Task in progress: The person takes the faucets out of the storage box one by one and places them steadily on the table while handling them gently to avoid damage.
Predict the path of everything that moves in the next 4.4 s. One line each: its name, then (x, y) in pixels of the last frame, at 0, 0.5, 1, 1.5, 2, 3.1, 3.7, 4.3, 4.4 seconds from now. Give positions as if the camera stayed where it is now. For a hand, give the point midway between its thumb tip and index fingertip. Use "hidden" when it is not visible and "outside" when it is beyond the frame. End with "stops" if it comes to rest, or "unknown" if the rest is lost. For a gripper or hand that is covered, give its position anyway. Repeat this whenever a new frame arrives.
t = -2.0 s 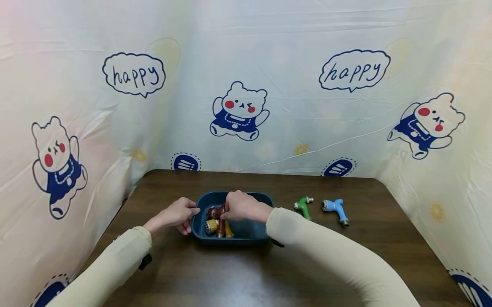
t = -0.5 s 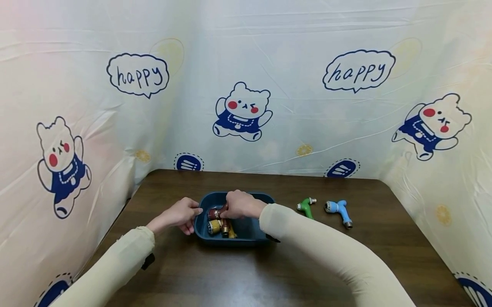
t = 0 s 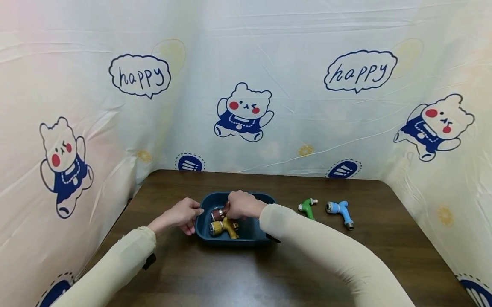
dark red faucet: (224, 214) (226, 210) (238, 211) (247, 215) stops
right hand: (221, 216) (221, 213) (233, 215) (240, 218) stops

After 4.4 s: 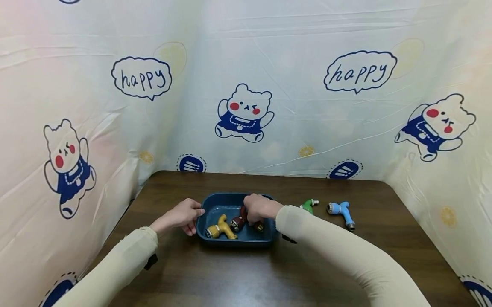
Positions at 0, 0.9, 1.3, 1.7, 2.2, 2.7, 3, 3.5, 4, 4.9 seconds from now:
dark red faucet: (244, 217) (246, 215) (247, 213) (248, 212) (252, 210) (256, 209) (259, 209) (267, 210) (274, 210) (284, 213)
right hand: (241, 221) (243, 218) (244, 217) (246, 216) (251, 216) (257, 215) (260, 215) (269, 216) (275, 218) (283, 221)

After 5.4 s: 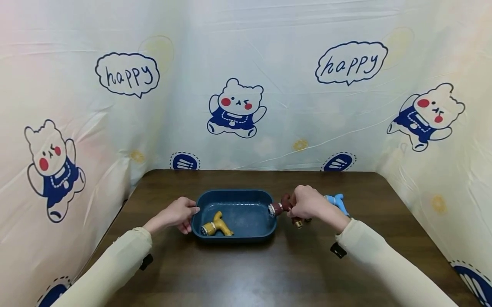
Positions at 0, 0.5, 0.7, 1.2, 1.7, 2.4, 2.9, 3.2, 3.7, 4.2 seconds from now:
dark red faucet: (285, 206) (289, 208) (291, 209) (298, 211) (303, 215) (309, 221) (314, 227) (315, 230) (317, 234) (318, 237)
right hand: (285, 215) (287, 218) (289, 218) (298, 221) (305, 223) (310, 231) (315, 236) (316, 239) (318, 243) (319, 245)

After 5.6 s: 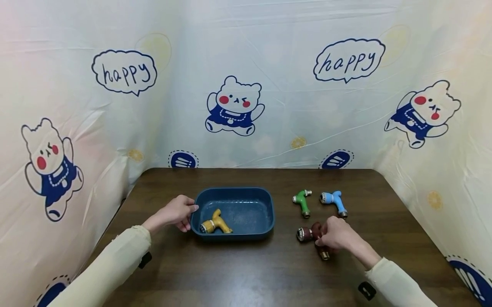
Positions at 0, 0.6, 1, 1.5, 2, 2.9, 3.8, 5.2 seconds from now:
right hand: (316, 243) (315, 245) (315, 245) (315, 239) (311, 234) (306, 228) (304, 225) (292, 214)

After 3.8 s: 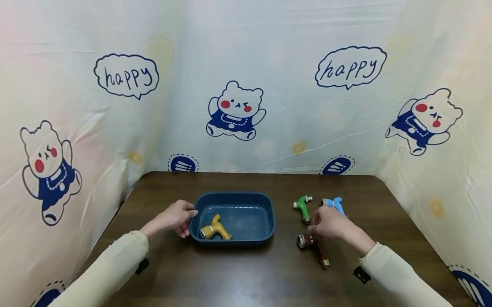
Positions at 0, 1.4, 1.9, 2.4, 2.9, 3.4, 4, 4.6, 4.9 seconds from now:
right hand: (305, 231) (293, 220) (287, 217) (281, 215) (271, 213) (258, 213) (250, 217) (239, 218) (235, 217)

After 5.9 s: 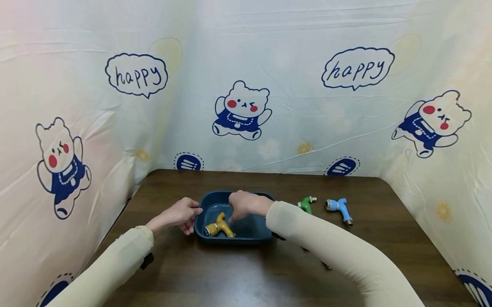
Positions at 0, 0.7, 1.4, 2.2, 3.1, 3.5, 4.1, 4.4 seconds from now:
yellow faucet: (220, 225) (220, 226) (227, 223) (227, 221) (228, 221) (230, 219) (232, 216) (233, 213)
right hand: (225, 220) (214, 225) (222, 224) (222, 224) (223, 222) (226, 221) (229, 220) (231, 219)

